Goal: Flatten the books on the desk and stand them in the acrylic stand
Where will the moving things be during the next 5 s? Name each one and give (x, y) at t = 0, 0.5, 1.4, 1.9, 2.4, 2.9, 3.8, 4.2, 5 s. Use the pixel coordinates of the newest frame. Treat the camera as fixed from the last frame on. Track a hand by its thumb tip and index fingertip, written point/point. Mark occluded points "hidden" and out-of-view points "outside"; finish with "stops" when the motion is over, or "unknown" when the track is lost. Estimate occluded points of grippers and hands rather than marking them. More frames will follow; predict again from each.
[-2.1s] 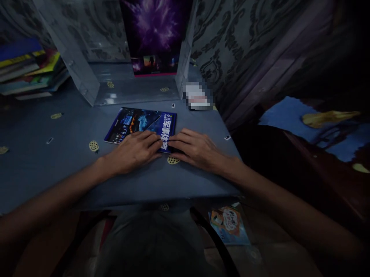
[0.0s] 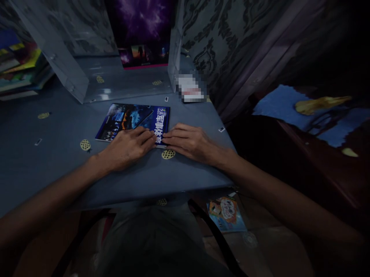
dark blue book with tank cover: (135, 125) (134, 125) (135, 124) (135, 123) (134, 123) (134, 125) (142, 136) stops
left hand: (152, 143)/(155, 139) (153, 144)/(154, 139) (155, 147)/(155, 139) (151, 152)/(162, 147) (153, 155)/(162, 147) (133, 114)/(136, 107) (133, 117)/(136, 110) (149, 115)/(154, 109) (162, 117)/(168, 111)
right hand: (166, 147)/(158, 144) (166, 148)/(159, 144) (166, 150)/(163, 150) (168, 151)/(164, 151) (167, 152)/(163, 150) (166, 146)/(168, 150) (167, 112)/(164, 111) (168, 112)/(162, 109) (175, 112)/(164, 111)

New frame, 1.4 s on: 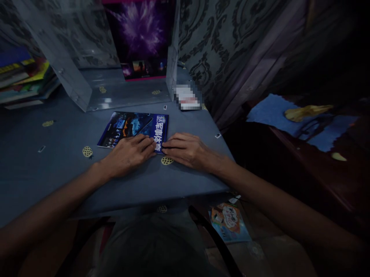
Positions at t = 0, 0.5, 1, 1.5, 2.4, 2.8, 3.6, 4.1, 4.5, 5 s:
dark blue book with tank cover: (135, 131) (136, 130) (135, 130) (135, 132) (142, 142) stops
left hand: (154, 152)/(154, 145) (151, 158)/(161, 153) (153, 160)/(161, 152) (133, 121)/(137, 115) (134, 124)/(137, 118) (149, 122)/(154, 116) (161, 124)/(167, 119) stops
right hand: (165, 155)/(162, 155) (167, 157)/(164, 156) (166, 158)/(162, 156) (165, 152)/(167, 156) (166, 119)/(163, 119) (167, 119)/(161, 117) (173, 119)/(163, 119) (174, 131)/(162, 127) (172, 141)/(160, 140) (173, 171)/(158, 172)

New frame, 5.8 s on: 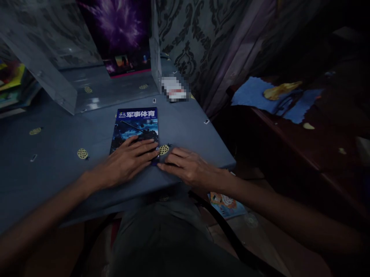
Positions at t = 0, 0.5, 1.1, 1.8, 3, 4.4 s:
dark blue book with tank cover: (136, 135) (135, 136) (135, 135) (135, 137) (138, 138) (138, 125)
left hand: (149, 161)/(163, 152) (144, 176)/(161, 169) (147, 172)/(159, 163) (158, 133)/(162, 126) (130, 119)/(135, 109) (118, 108)/(121, 107)
right hand: (167, 169)/(158, 166) (168, 169)/(156, 168) (166, 170)/(156, 168) (167, 171)/(157, 167) (145, 140)/(148, 111) (149, 119)/(151, 99)

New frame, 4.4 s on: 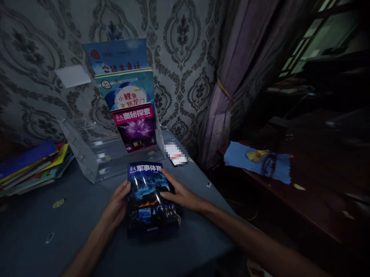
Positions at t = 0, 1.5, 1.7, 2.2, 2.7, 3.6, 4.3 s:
dark blue book with tank cover: (150, 197) (137, 136) (134, 126) (131, 115) (136, 125) (138, 130) (140, 129)
left hand: (135, 183)/(136, 179) (119, 127)/(122, 123) (118, 120)/(120, 115) (116, 115)/(114, 119) (120, 128)/(116, 133) (122, 136)/(123, 138) (125, 135)/(126, 136)
right hand: (161, 195)/(159, 169) (150, 129)/(144, 112) (149, 122)/(142, 104) (151, 115)/(143, 96) (154, 127)/(144, 110) (156, 130)/(152, 117) (158, 130)/(153, 117)

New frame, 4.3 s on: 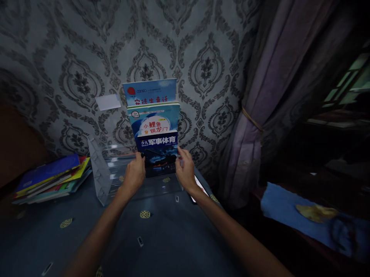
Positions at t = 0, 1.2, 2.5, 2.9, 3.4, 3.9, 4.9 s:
left hand: (142, 159)/(142, 159) (143, 160)/(143, 160) (143, 150)/(136, 141) (143, 150)/(137, 140) (143, 151)/(137, 139) (147, 161)/(142, 154) (144, 158)/(143, 158)
right hand: (177, 158)/(173, 144) (188, 152)/(184, 139) (173, 151)/(172, 136) (174, 151)/(173, 136) (174, 152)/(173, 136) (177, 149)/(173, 137) unknown

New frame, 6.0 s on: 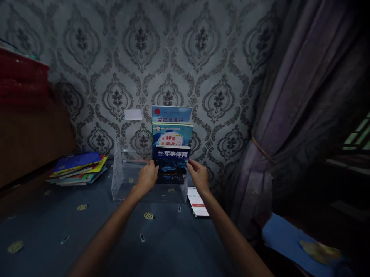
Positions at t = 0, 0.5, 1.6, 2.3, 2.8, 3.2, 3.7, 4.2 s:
blue booklet with white circle design: (78, 160) (78, 160) (78, 160) (80, 161) (77, 180) (91, 227) (99, 234) (128, 247)
left hand: (156, 167)/(155, 167) (152, 152)/(150, 144) (141, 155)/(144, 146) (93, 165)/(88, 162) (73, 192)/(84, 186) (84, 249)/(96, 238) (100, 222)/(103, 213) (114, 230)/(111, 221)
right hand: (186, 162)/(184, 158) (190, 150)/(189, 146) (189, 150)/(189, 146) (181, 222)/(176, 210) (163, 232)/(156, 225) (160, 239)/(152, 232) (139, 252)/(131, 243) (132, 259)/(127, 247)

